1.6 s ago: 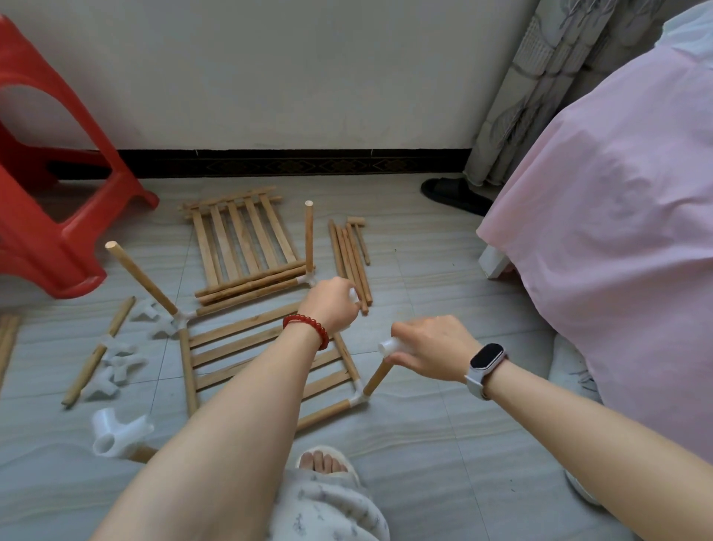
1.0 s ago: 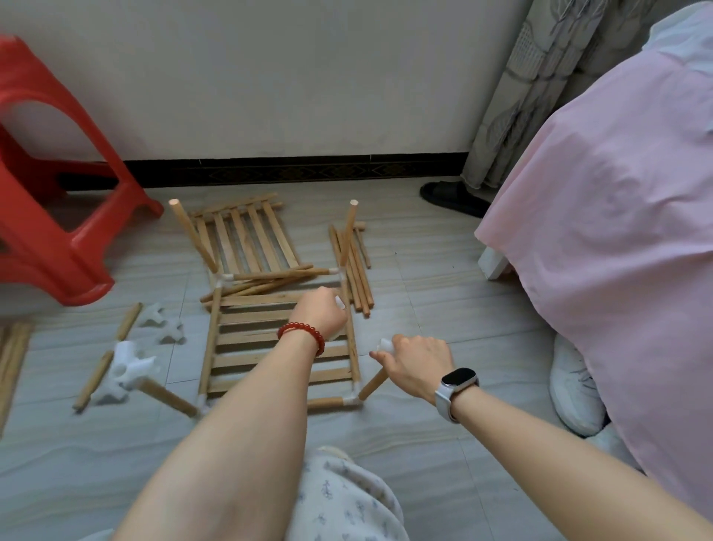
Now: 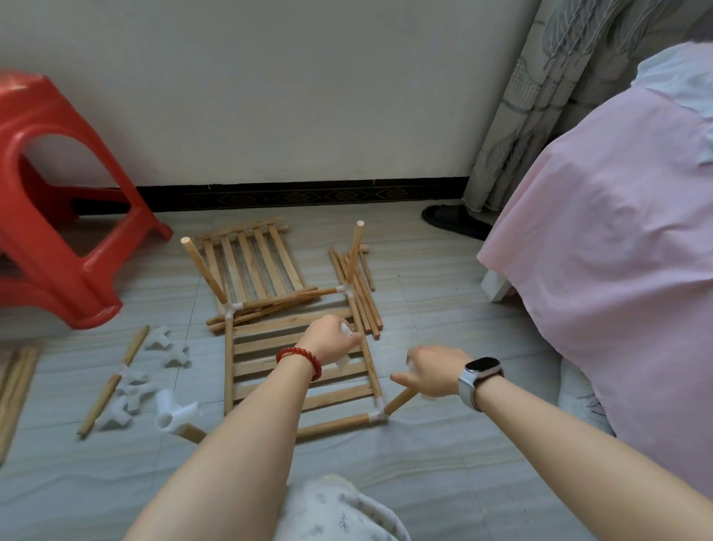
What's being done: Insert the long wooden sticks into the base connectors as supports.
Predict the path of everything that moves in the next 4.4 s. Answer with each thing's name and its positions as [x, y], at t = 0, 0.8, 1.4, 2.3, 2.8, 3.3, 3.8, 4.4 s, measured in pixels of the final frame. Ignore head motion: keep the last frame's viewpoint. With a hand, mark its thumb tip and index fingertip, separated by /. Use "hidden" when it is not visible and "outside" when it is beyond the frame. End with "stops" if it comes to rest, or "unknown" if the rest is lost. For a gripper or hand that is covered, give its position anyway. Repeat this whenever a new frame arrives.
slatted wooden rack base with posts: [301, 363] [301, 363] [297, 355] [319, 379] [309, 381] stops
white plastic corner connector: [345, 332] [206, 276] [222, 245] [205, 257] [200, 266] [167, 283] [152, 296] [155, 281]
long wooden support stick: [205, 271] [205, 271] [206, 273] [209, 310] [206, 310] [188, 323] [176, 333] [176, 330]
left hand: [359, 330]/[352, 333] [183, 229]/[222, 272] [194, 251]/[200, 250] [195, 295]/[199, 290] [193, 296]/[197, 292] [172, 301]/[179, 299] [166, 320]/[175, 316] [168, 321]/[175, 320]
right hand: [389, 368]/[408, 367] [207, 268]/[205, 267] [232, 245]/[220, 240] [210, 266]/[201, 258] [195, 262]/[192, 262] [171, 284]/[157, 267] [150, 290]/[135, 279] [150, 295]/[132, 286]

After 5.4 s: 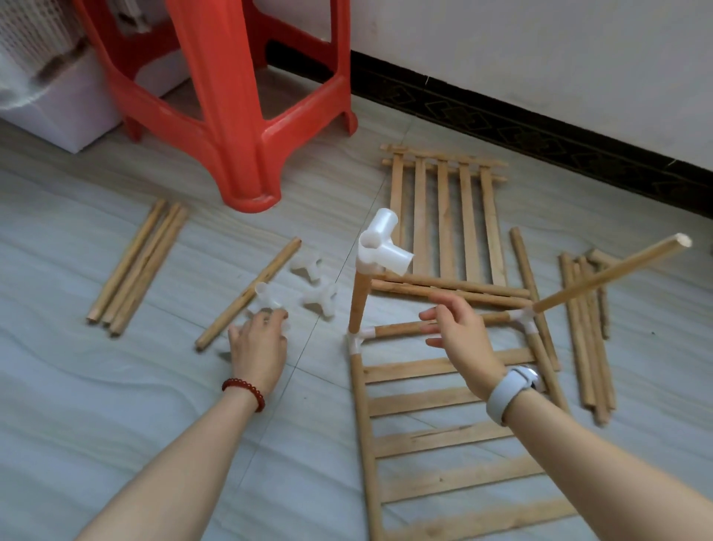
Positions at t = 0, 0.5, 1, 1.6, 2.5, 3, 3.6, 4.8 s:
slatted wooden rack base with posts: [462, 435] [462, 435] [462, 435] [462, 435] [462, 435] [472, 436] [462, 437] [439, 431]
white plastic corner connector: [380, 244] [380, 244] [380, 244] [380, 244] [380, 244] [380, 244] [381, 208] [401, 189]
white plastic corner connector: [258, 340] [393, 368] [632, 320] [711, 229] [656, 237] [663, 246] [668, 239] hidden
long wooden support stick: [360, 299] [360, 299] [360, 299] [360, 299] [360, 299] [360, 299] [363, 301] [365, 270]
left hand: [274, 329]/[282, 313] [413, 385]/[404, 330] [614, 318]/[663, 221] [656, 265]/[657, 241] [619, 272]/[620, 277] [561, 307]/[564, 276] [414, 217]/[365, 195] [398, 190]/[387, 204]
right hand: [439, 304]/[426, 294] [410, 372]/[420, 367] [641, 303]/[638, 285] outside/[698, 222] [672, 224]/[655, 241] [687, 237]/[674, 253] [677, 241]/[678, 258] [670, 241]/[668, 264]

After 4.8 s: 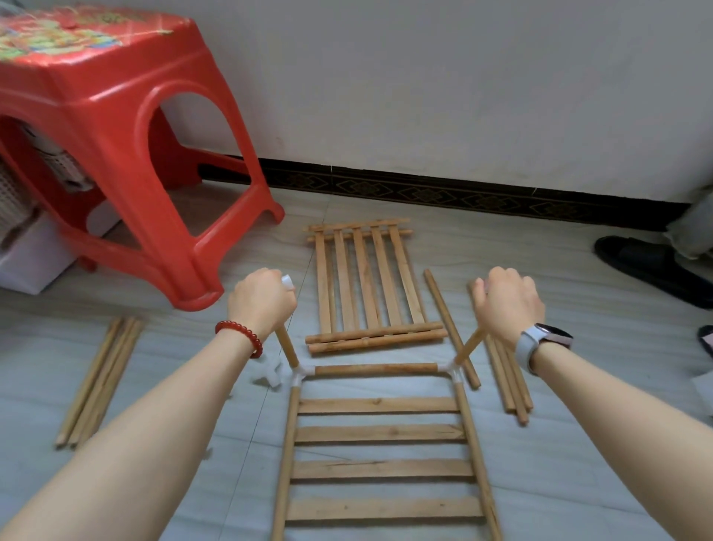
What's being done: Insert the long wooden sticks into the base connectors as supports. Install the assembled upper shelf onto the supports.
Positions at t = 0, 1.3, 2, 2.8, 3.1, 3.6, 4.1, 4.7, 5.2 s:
slatted wooden shelf panel: [365, 279] [365, 279] [365, 281] [373, 221] [396, 243] [278, 257] [350, 345] [412, 429] [406, 521]
white plastic corner connector: [283, 283] [263, 300] stops
left hand: [285, 281]/[276, 295] [337, 363]/[355, 333] [349, 388]/[340, 352] [345, 310]/[351, 296] [221, 253]/[300, 290] [213, 418]/[201, 380] outside/[113, 424] [228, 489]/[260, 498] outside/[204, 534]
right hand: [481, 274]/[489, 290] [416, 328]/[402, 315] [365, 338]/[357, 331] [396, 275]/[384, 263] [455, 373]/[418, 357] [480, 433]/[460, 424] [580, 391]/[549, 428] outside/[391, 512] outside

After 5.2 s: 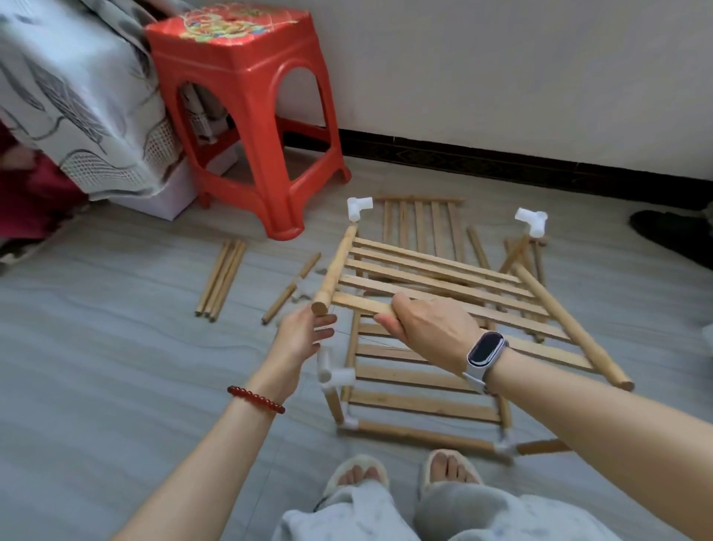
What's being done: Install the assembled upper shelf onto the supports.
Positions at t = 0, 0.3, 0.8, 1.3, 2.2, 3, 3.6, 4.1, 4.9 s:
slatted wooden rack base with posts: [423, 374] [423, 374] [423, 374] [423, 374] [423, 374] [423, 374] [423, 374] [413, 367] [448, 349]
slatted wooden shelf panel: [451, 296] [458, 307] [452, 304] [457, 303] [455, 297] [456, 294] [444, 292] [425, 285] [465, 271]
white plastic corner connector: [332, 373] [336, 371] [337, 382] [341, 387] [340, 401] [344, 408] [342, 424] [341, 424] [439, 404]
left hand: [311, 300]/[332, 309] [345, 351]/[343, 368] [341, 359]/[343, 389] [334, 318]/[346, 357] [329, 328]/[340, 357] [341, 334]/[347, 339] [338, 337]/[339, 340] [328, 311]/[339, 330] [395, 300]/[396, 310]
right hand: [375, 314]/[400, 313] [380, 326]/[406, 323] [381, 349]/[407, 344] [384, 351]/[409, 347] [379, 352]/[409, 367] [384, 354]/[418, 364] [384, 366]/[412, 369] [361, 376]/[374, 360] [427, 421]/[446, 418]

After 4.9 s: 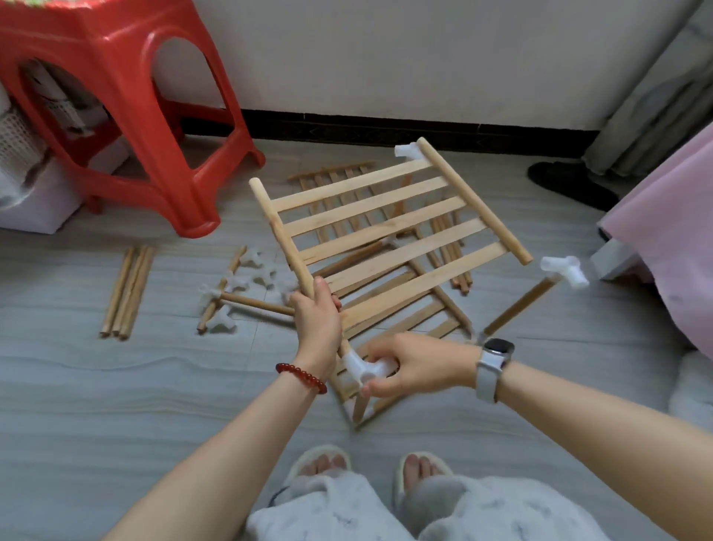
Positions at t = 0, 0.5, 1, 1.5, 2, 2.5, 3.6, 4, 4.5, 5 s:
slatted wooden rack base with posts: [384, 318] [423, 351] [444, 346] [454, 344] [456, 344] [453, 342] [472, 340] [472, 340] [472, 340] [462, 340]
slatted wooden shelf panel: [379, 234] [430, 282] [461, 263] [458, 281] [478, 284] [448, 341] [423, 326] [418, 335] [412, 338] [454, 358]
white plastic corner connector: [368, 369] [483, 392] [538, 398] [550, 407] [545, 408] [544, 405] [560, 408] [554, 405] [544, 401] hidden
left hand: [314, 275]/[319, 285] [417, 319]/[405, 321] [474, 338]/[453, 318] [486, 355]/[461, 331] [500, 356]/[477, 326] [471, 356]/[468, 357] [506, 380]/[499, 362] [502, 383]/[485, 365] [498, 382]/[482, 371] [410, 389]/[426, 347]
right hand: [358, 388]/[376, 381] [489, 388]/[480, 383] [557, 369]/[543, 369] [578, 381]/[565, 379] [558, 367]/[536, 368] [557, 365]/[535, 358] [571, 359]/[558, 358] [561, 358]/[547, 358] [557, 354]/[540, 361] [618, 350]/[604, 337]

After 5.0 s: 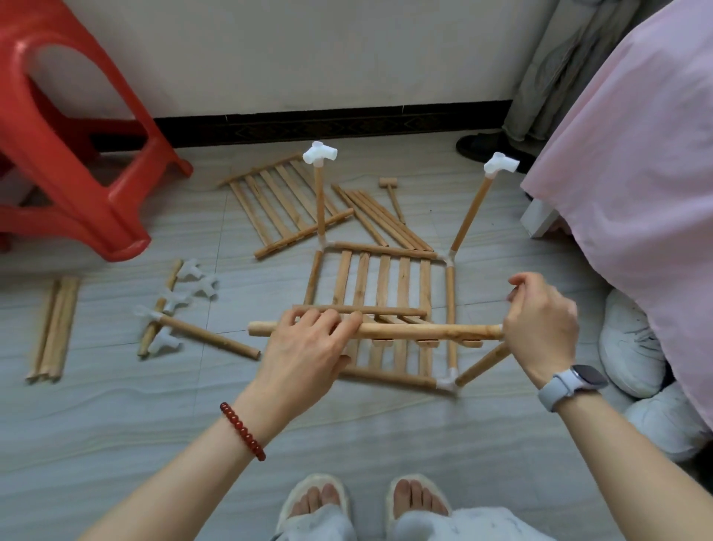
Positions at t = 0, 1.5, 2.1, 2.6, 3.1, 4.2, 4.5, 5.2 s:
slatted wooden rack base with posts: [379, 310] [303, 286] [321, 295] [332, 294] [346, 292] [362, 299] [371, 309] [379, 314]
slatted wooden shelf panel: [379, 329] [315, 315] [333, 294] [341, 291] [350, 287] [402, 312] [422, 319] [425, 328]
white plastic corner connector: [147, 313] [143, 263] [232, 288] [226, 287] [277, 326] [283, 314] [297, 336] [289, 337]
long wooden support stick: [209, 337] [214, 309] [258, 318] [258, 321] [285, 342] [279, 343] [290, 363] [293, 369]
left hand: [341, 368]/[350, 324] [247, 322]/[237, 323] [282, 333]/[273, 336] [289, 333]/[279, 343] [292, 345]/[289, 342] [268, 298]/[274, 279] [293, 296]/[316, 322] [267, 300]/[285, 325]
right hand: [523, 292]/[512, 283] [254, 368]/[284, 357] [277, 312]/[298, 313] [280, 295]/[300, 299] [284, 290]/[304, 295] [296, 304]/[309, 308] [315, 318]/[324, 315] [317, 334]/[324, 330]

